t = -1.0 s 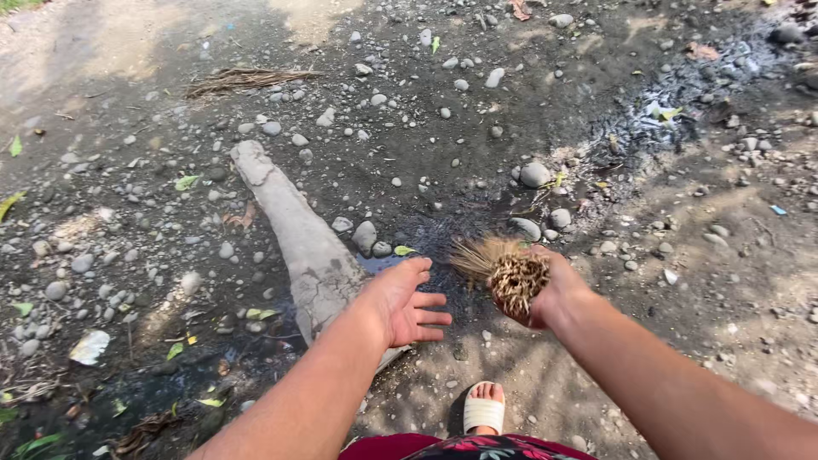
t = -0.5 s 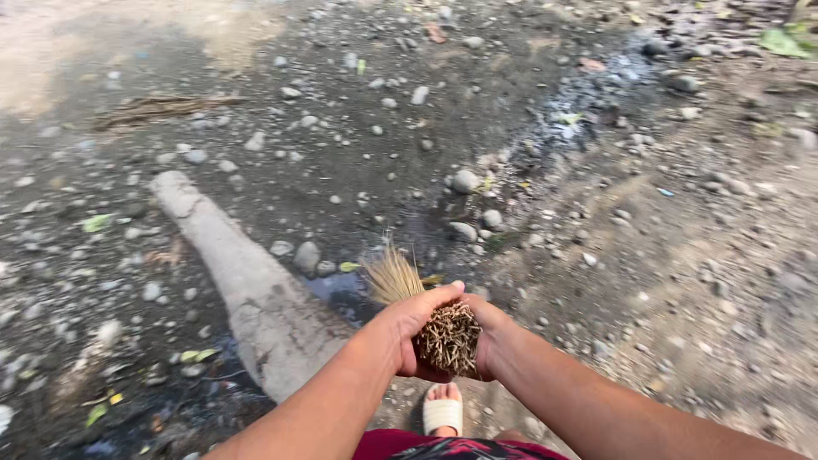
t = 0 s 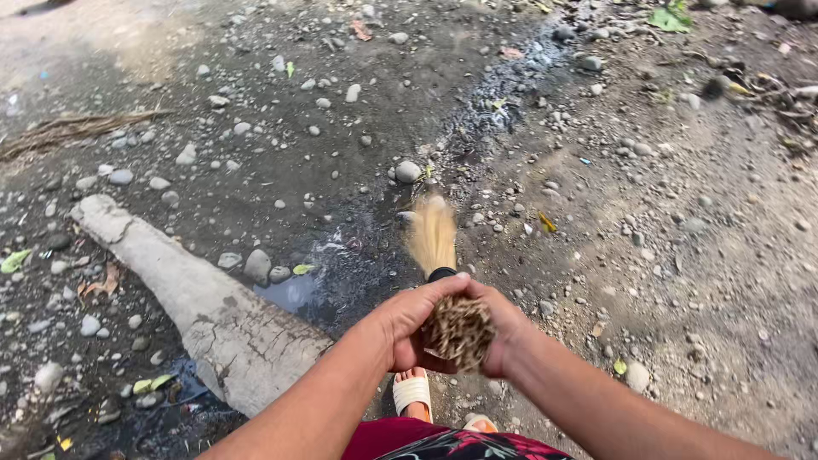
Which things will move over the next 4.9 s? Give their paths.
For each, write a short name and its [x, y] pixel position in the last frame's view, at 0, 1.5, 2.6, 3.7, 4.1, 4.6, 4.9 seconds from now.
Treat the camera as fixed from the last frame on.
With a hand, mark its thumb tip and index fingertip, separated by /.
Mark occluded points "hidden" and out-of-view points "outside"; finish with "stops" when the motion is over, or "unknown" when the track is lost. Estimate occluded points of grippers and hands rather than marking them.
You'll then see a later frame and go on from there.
stick broom with black band: [445, 289] [338, 184] [370, 165] [404, 144] [394, 144] [391, 141] [443, 150]
left hand: [465, 277]/[475, 308] [350, 165]/[373, 212] [351, 150]/[365, 197] [345, 143]/[348, 177] [346, 155]/[351, 184] [363, 155]/[365, 185] [359, 153]/[362, 182]
right hand: [460, 284]/[430, 302] [360, 181]/[346, 195] [372, 171]/[362, 176] [409, 136]/[400, 140] [411, 136]/[399, 146] [405, 141]/[393, 150] [450, 147]/[439, 155]

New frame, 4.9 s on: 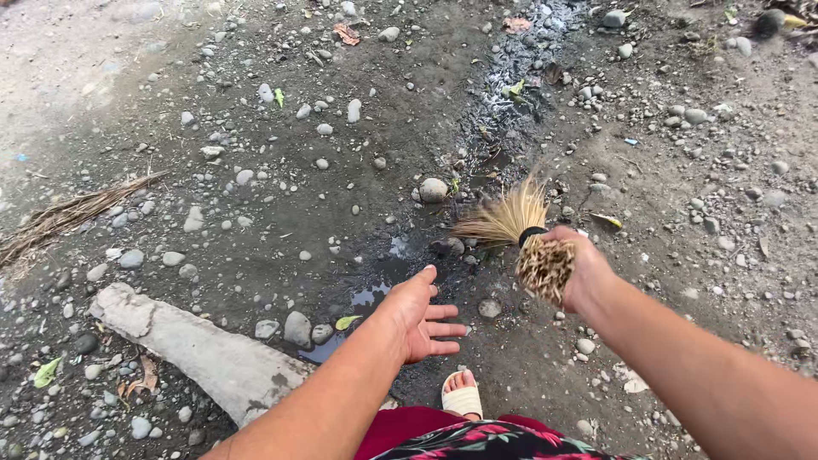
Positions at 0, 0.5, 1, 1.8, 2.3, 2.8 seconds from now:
stick broom with black band: [532, 239] [521, 254] [547, 283] [643, 258] [631, 210] [601, 159]
left hand: [431, 270]/[431, 290] [447, 265]/[444, 286] [508, 275]/[500, 295] [689, 232]/[691, 263] [698, 183]/[694, 213] [648, 150]/[646, 177]
right hand: [542, 235]/[525, 245] [548, 244]/[529, 256] [592, 280]/[561, 288] [659, 244]/[636, 255] [654, 211]/[627, 230] [617, 187]/[592, 202]

